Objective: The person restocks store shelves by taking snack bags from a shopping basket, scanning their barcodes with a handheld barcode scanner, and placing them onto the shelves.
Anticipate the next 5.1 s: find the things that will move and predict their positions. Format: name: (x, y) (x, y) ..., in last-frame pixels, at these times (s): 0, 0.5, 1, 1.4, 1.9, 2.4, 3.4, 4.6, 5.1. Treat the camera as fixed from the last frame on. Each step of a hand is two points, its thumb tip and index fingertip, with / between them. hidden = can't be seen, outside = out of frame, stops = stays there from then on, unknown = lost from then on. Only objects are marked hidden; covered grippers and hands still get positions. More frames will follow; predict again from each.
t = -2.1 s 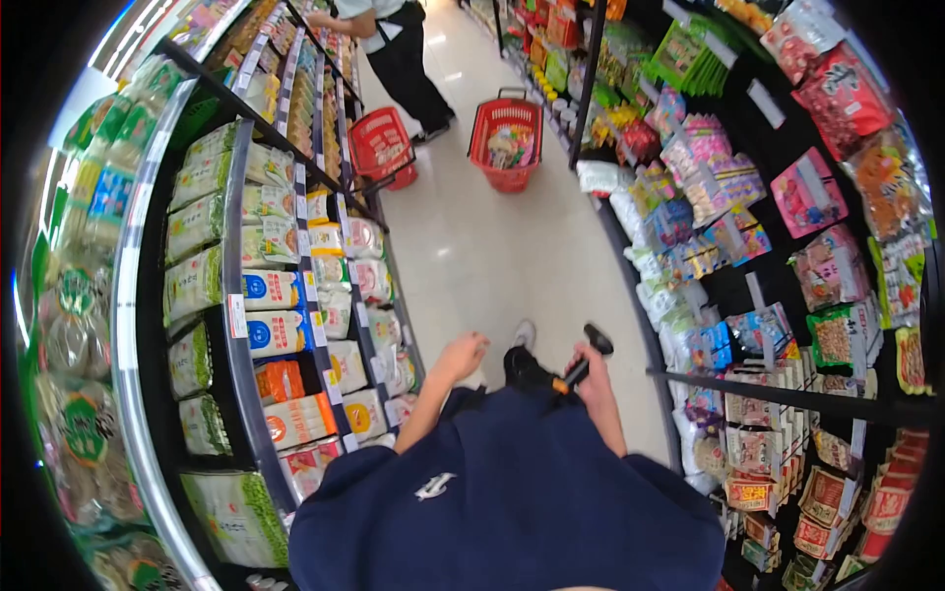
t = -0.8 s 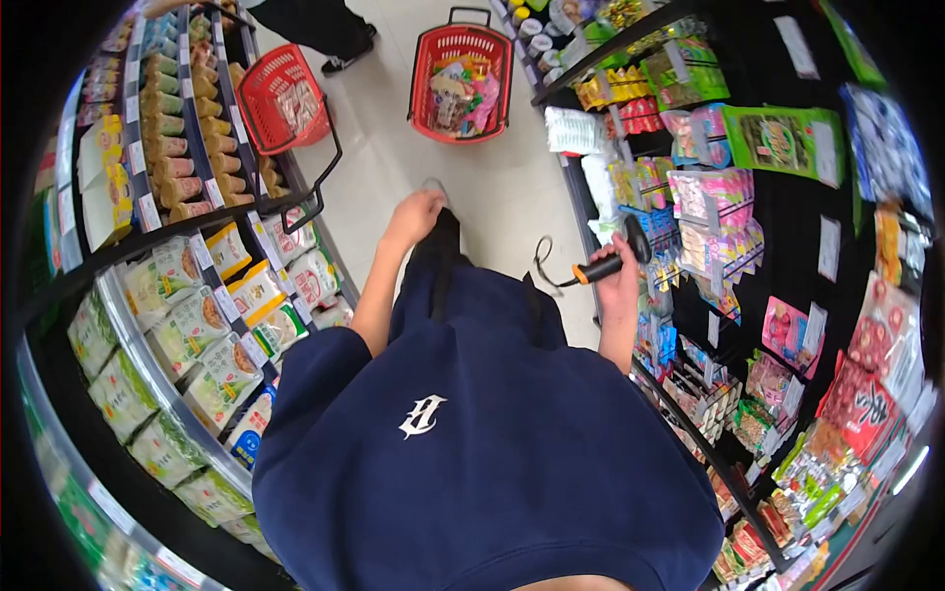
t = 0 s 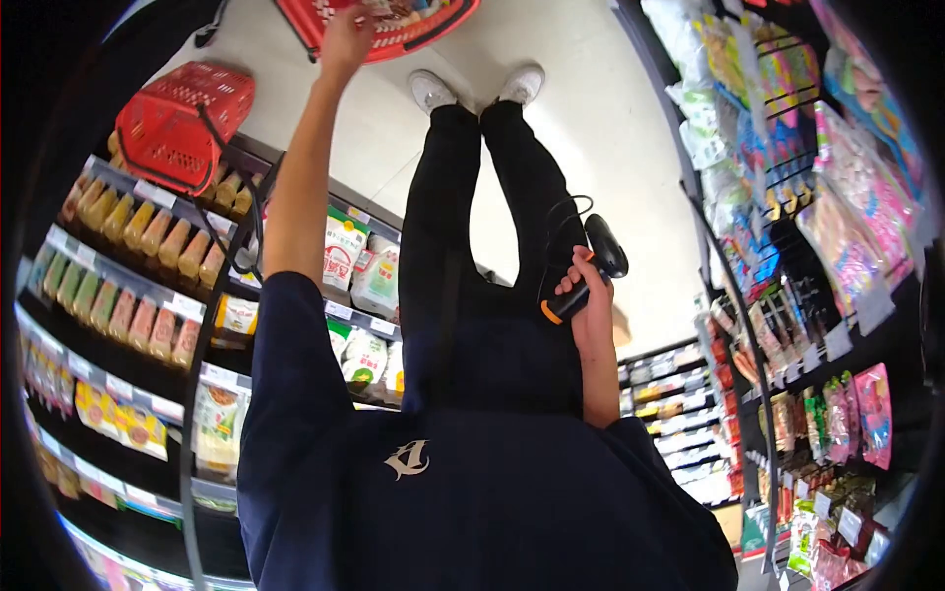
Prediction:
black and orange barcode scanner: (588, 275) (571, 252) (560, 255) (540, 291) (548, 370) (528, 414) (571, 452) hidden hidden
clear and cream nut bag with red corner: hidden hidden (351, 6) (338, 3) (298, 159) (346, 244) (599, 465) (662, 479) (678, 454)
left hand: (369, 22)/(371, 11) (399, 3)/outside (371, 7)/(369, 1) (359, 28)/outside (352, 179)/(297, 137) (368, 267)/(347, 215) (590, 461)/(598, 447) (651, 485)/(657, 490) (683, 452)/(692, 428)
right hand: (580, 259)/(578, 251) (580, 246)/(564, 235) (570, 246)/(556, 234) (548, 273)/(539, 262) (555, 358)/(552, 351) (535, 408)/(533, 402) (576, 457)/(580, 444) (654, 453)/(660, 444) (676, 445)/(680, 437)

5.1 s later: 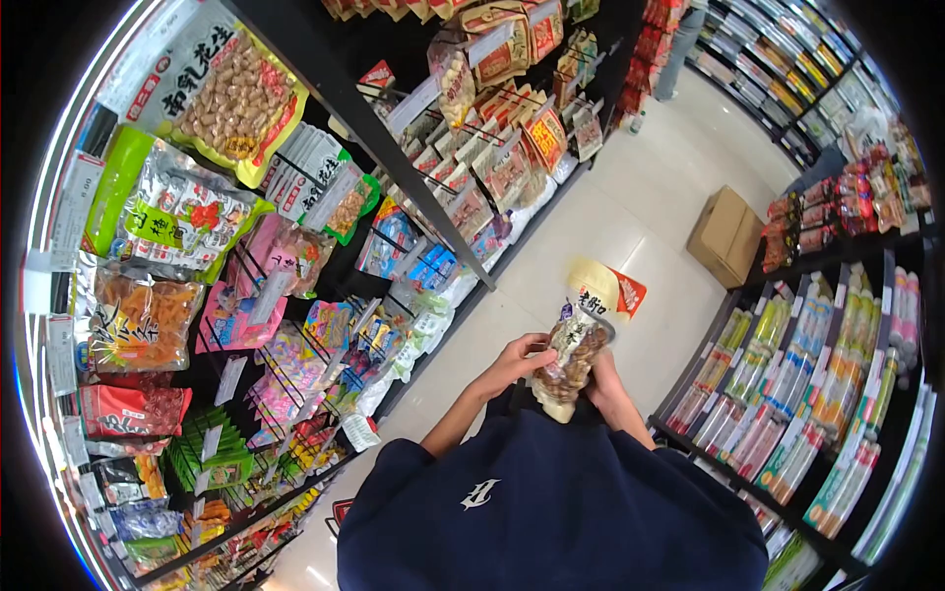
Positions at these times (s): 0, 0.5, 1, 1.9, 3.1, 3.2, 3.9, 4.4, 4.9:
black and orange barcode scanner: hidden (657, 267) (682, 226) (618, 137) (622, 144) (624, 147) (615, 145) (608, 144) (597, 136)
clear and cream nut bag with red corner: (582, 340) (545, 191) (473, 106) (455, 101) (464, 107) (466, 102) (461, 111) (453, 108) (443, 100)
left hand: (554, 353)/(543, 328) (528, 232)/(509, 229) (474, 162)/(442, 178) (473, 155)/(450, 169) (461, 163)/(437, 174) (463, 161)/(437, 172) (463, 167)/(442, 176) (460, 168)/(437, 178) (454, 159)/(433, 171)
right hand: (584, 338)/(570, 335) (653, 253)/(644, 257) (675, 213)/(671, 218) (606, 127)/(605, 133) (611, 137)/(609, 141) (612, 139)/(611, 143) (606, 139)/(603, 143) (595, 138)/(594, 142) (585, 131)/(584, 135)

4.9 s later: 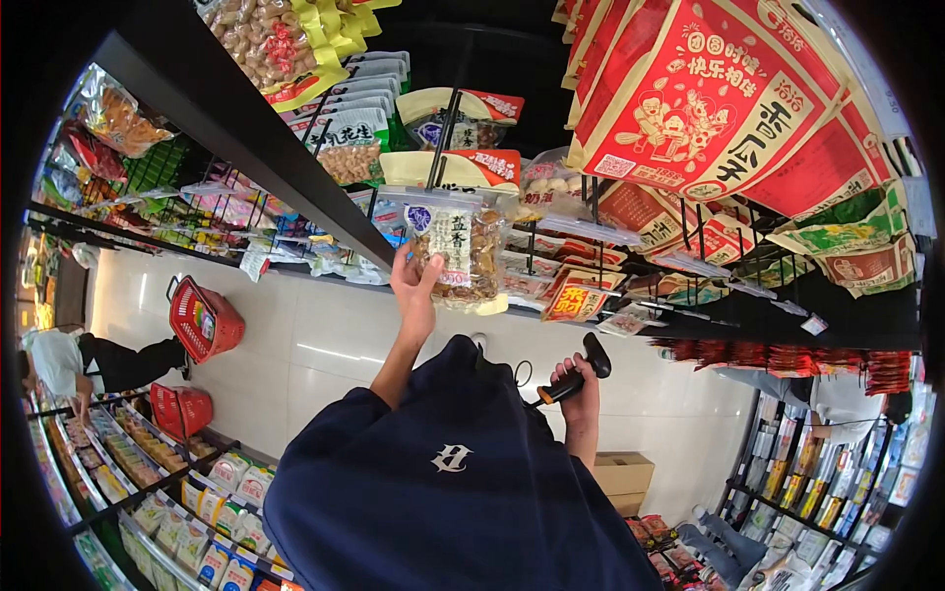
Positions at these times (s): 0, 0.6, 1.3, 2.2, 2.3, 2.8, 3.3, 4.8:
black and orange barcode scanner: (580, 372) (581, 396) (517, 488) (469, 480) (425, 459) (207, 442) (182, 376) (189, 384)
clear and cream nut bag with red corner: (455, 230) (473, 149) (450, 177) (450, 177) hidden hidden hidden hidden
green and white peanut bag: hidden hidden hidden hidden hidden (189, 346) (189, 346) (206, 329)
left hand: (437, 258)/(422, 239) (445, 201)/(435, 190) (463, 413)/(467, 395) (307, 461)/(309, 446) (275, 457)/(275, 444) (210, 460)/(208, 454) (190, 437)/(192, 433) (206, 329)/(204, 324)
right hand: (578, 358)/(577, 357) (580, 384)/(578, 382) (522, 478)/(521, 476) (469, 467)/(468, 475) (420, 444)/(420, 452) (200, 434)/(203, 435) (177, 371)/(181, 373) (191, 378)/(194, 385)

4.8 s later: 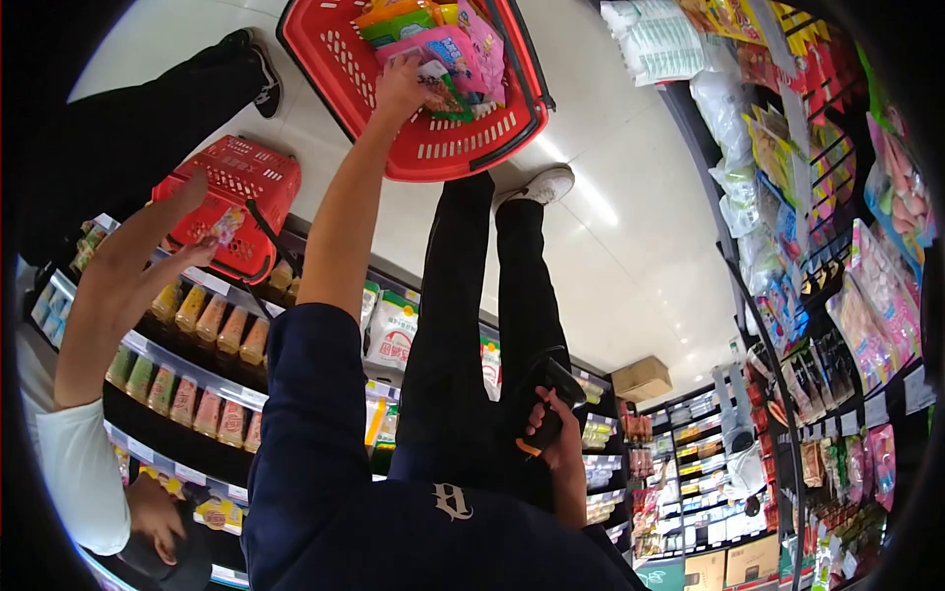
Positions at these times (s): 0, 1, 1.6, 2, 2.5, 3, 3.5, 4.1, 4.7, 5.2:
black and orange barcode scanner: (548, 409) (594, 490) (617, 512) (633, 531) (649, 548) (652, 543) (704, 543) (745, 522) (767, 493) (761, 482)
green and white peanut bag: (440, 89) (371, 257) (571, 448) (633, 551) (630, 565) (645, 556) (701, 548) (747, 524) (805, 492) (808, 495)
left hand: (427, 81)/(422, 62) (357, 258)/(355, 248) (573, 447)/(574, 431) (611, 576)/(620, 579) (627, 578)/(636, 584) (647, 564)/(660, 567) (712, 554)/(707, 536) (744, 535)/(751, 516) (802, 498)/(810, 491) (803, 502)/(810, 495)
right hand: (554, 395)/(539, 391) (592, 492)/(588, 478) (624, 514)/(623, 504) (636, 525)/(644, 515) (625, 551)/(637, 545) (631, 548)/(646, 539) (699, 551)/(700, 539) (745, 528)/(745, 516) (769, 494)/(768, 488) (766, 481)/(764, 476)

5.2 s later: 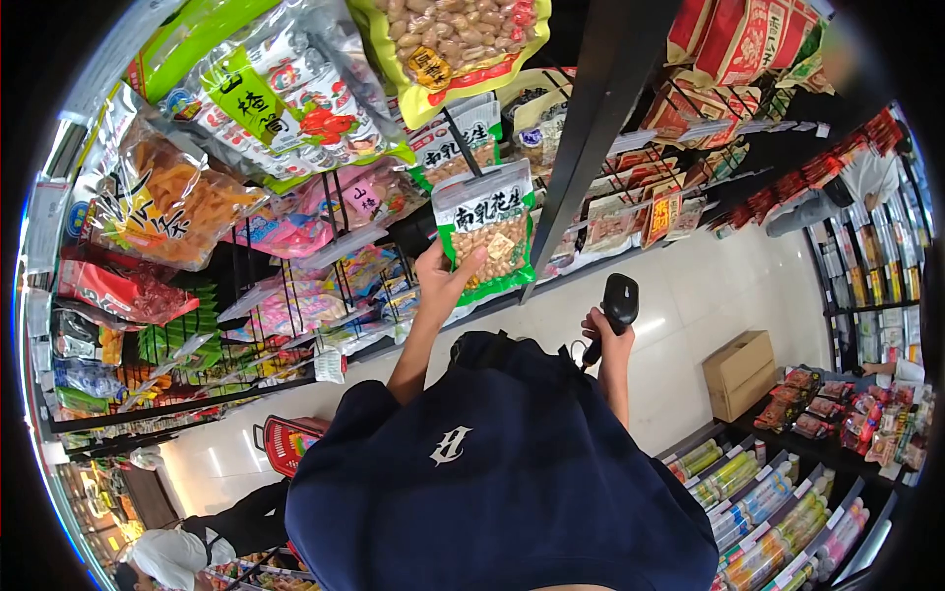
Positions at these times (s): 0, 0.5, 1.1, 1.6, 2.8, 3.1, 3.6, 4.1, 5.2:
black and orange barcode scanner: (614, 313) (613, 311) (615, 305) (612, 314) (410, 442) (369, 518) (325, 490) (250, 447) (335, 479)
green and white peanut bag: (486, 232) (475, 228) (473, 227) (458, 176) (475, 167) stops
left hand: (482, 252)/(473, 235) (471, 246)/(463, 234) (467, 240)/(462, 229) (450, 200)/(443, 188) (394, 483)/(391, 478) (382, 544)/(380, 539) (336, 520)/(335, 516) (287, 516)/(288, 514) (314, 436)/(309, 436)
right hand: (596, 310)/(598, 311) (597, 308)/(599, 304) (599, 303)/(601, 298) (597, 312)/(599, 308) (408, 456)/(408, 443) (373, 531)/(375, 521) (317, 495)/(324, 490) (244, 450)/(247, 448) (332, 479)/(339, 476)

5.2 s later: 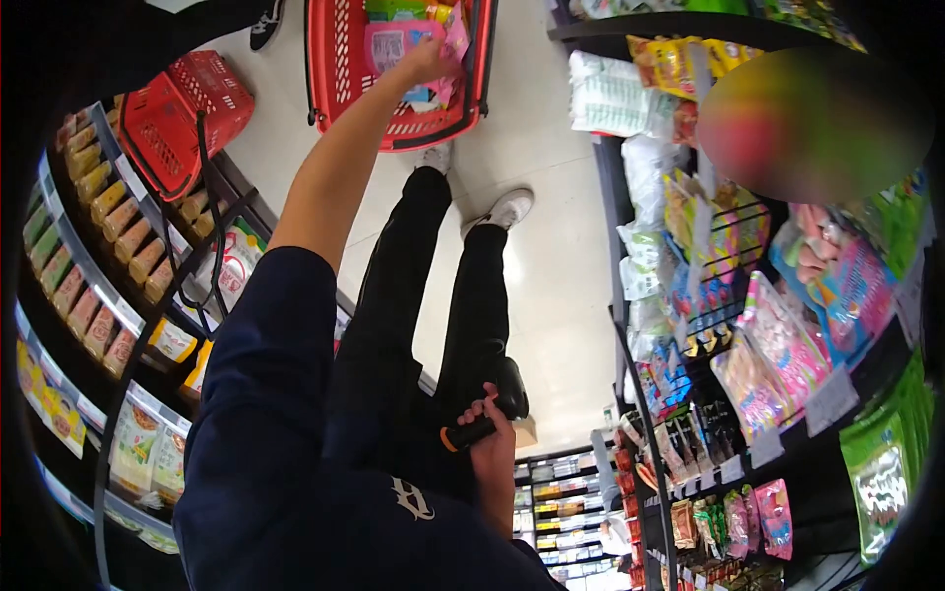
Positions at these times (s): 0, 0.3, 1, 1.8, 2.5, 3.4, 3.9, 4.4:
black and orange barcode scanner: (493, 411) (470, 415) (497, 549) (500, 549) (576, 554) (621, 525) (626, 525) (613, 525)
pink hawthorn snack bag: (452, 47) (438, 63) (471, 482) (484, 551) (619, 563) (704, 561) (705, 558) (725, 555)
left hand: (453, 66)/(444, 41) (438, 84)/(434, 72) (418, 501)/(430, 472) (497, 560)/(504, 546) (639, 570)/(649, 554) (712, 564)/(720, 558) (717, 562)/(721, 554) (718, 555)/(726, 547)
right hand: (489, 403)/(487, 388) (464, 406)/(466, 389) (493, 557)/(504, 535) (491, 553)/(490, 542) (577, 560)/(581, 546) (627, 527)/(627, 517) (635, 527)/(635, 517) (621, 527)/(622, 517)

